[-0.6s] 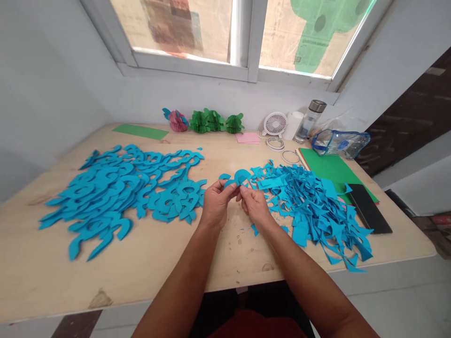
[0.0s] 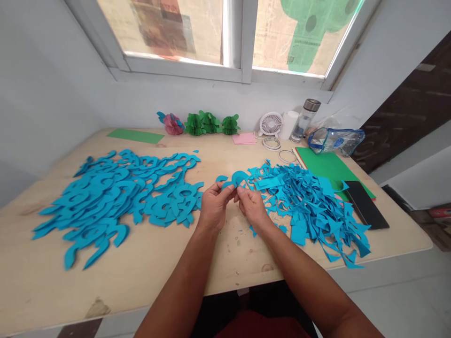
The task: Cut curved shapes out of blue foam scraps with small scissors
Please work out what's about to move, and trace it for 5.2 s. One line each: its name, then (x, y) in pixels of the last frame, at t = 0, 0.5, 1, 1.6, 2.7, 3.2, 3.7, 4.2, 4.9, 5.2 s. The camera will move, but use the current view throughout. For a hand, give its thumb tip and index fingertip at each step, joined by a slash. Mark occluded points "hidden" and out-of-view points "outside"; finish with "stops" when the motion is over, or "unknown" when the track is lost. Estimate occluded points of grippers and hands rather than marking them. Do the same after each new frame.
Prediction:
small scissors: (240, 189) (247, 190) (252, 187) (258, 180) (240, 195) stops
right hand: (238, 186)/(236, 202) (253, 180)/(245, 193) (241, 187)/(241, 188) (251, 181)/(250, 187) (239, 186)/(235, 204) stops

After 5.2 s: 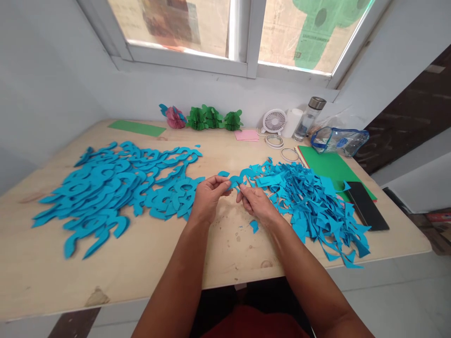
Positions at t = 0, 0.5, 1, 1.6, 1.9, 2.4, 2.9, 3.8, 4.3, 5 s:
small scissors: (240, 192) (241, 192) (240, 190) (255, 180) (249, 184) (239, 191) stops
curved blue foam cutout: (235, 181) (236, 181) (235, 181) (242, 181) (243, 178) (236, 173) stops
right hand: (240, 184)/(238, 202) (240, 186)/(239, 203) (239, 185)/(237, 203) (244, 182)/(247, 187) unknown

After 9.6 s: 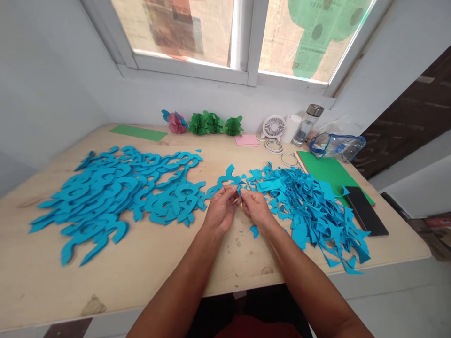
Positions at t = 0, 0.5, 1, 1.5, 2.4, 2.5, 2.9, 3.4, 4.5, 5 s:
small scissors: (241, 195) (242, 194) (254, 188) (275, 180) (283, 184) (284, 184) (290, 184) (293, 182) (355, 206) (348, 207)
curved blue foam cutout: (233, 179) (230, 180) (239, 185) (218, 181) (224, 181) (224, 181) (212, 185) (197, 189) stops
rectangular blue foam piece: (269, 186) (269, 186) hidden hidden hidden hidden hidden hidden hidden (278, 176)
left hand: (237, 187)/(233, 189) (235, 187)/(230, 188) (241, 189)/(238, 191) (219, 181)/(214, 184) (227, 195)/(228, 199) (227, 195)/(228, 200) (250, 186)/(252, 179) (198, 197)/(203, 189) (281, 192)/(283, 179) (277, 170)/(273, 173)
right hand: (240, 188)/(243, 206) (241, 187)/(240, 202) (245, 190)/(246, 195) (265, 181)/(264, 184) (277, 178)/(274, 179) (278, 178)/(275, 179) (284, 177)/(281, 179) (287, 177)/(284, 178) (348, 195)/(342, 196) (341, 198)/(333, 197)

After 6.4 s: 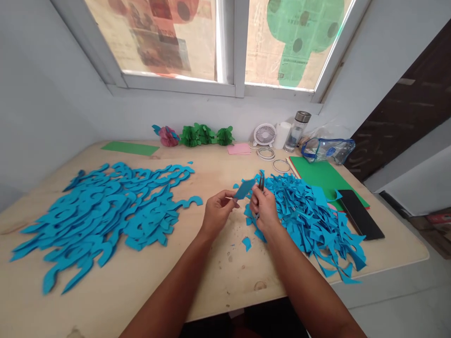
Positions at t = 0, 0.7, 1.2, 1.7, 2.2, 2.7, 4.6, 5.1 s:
small scissors: (261, 182) (253, 189) (251, 192) (250, 191) (244, 194) (245, 194) hidden (246, 195)
rectangular blue foam piece: (245, 190) (235, 182) (239, 188) (237, 190) (231, 196) (231, 196) hidden (232, 193)
left hand: (239, 201)/(240, 199) (236, 198)/(235, 199) (237, 199)/(236, 200) (235, 195)/(234, 204) (231, 193)/(228, 204) (231, 196)/(228, 206) unknown
right hand: (252, 185)/(253, 191) (244, 192)/(244, 194) (240, 194)/(245, 196) (238, 195)/(244, 199) (232, 201)/(240, 204) (234, 201)/(241, 203) unknown

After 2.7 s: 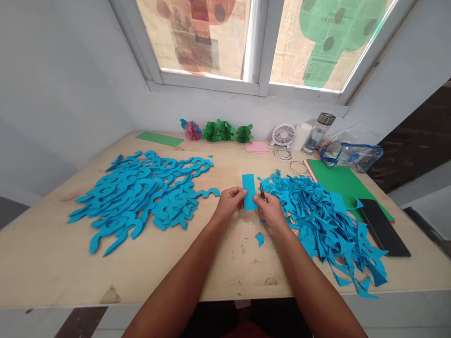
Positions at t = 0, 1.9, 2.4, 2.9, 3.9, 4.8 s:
small scissors: (262, 192) hidden (262, 193) (262, 194) (256, 198) (253, 197)
rectangular blue foam piece: (249, 192) hidden (249, 189) (249, 191) (243, 210) (242, 209)

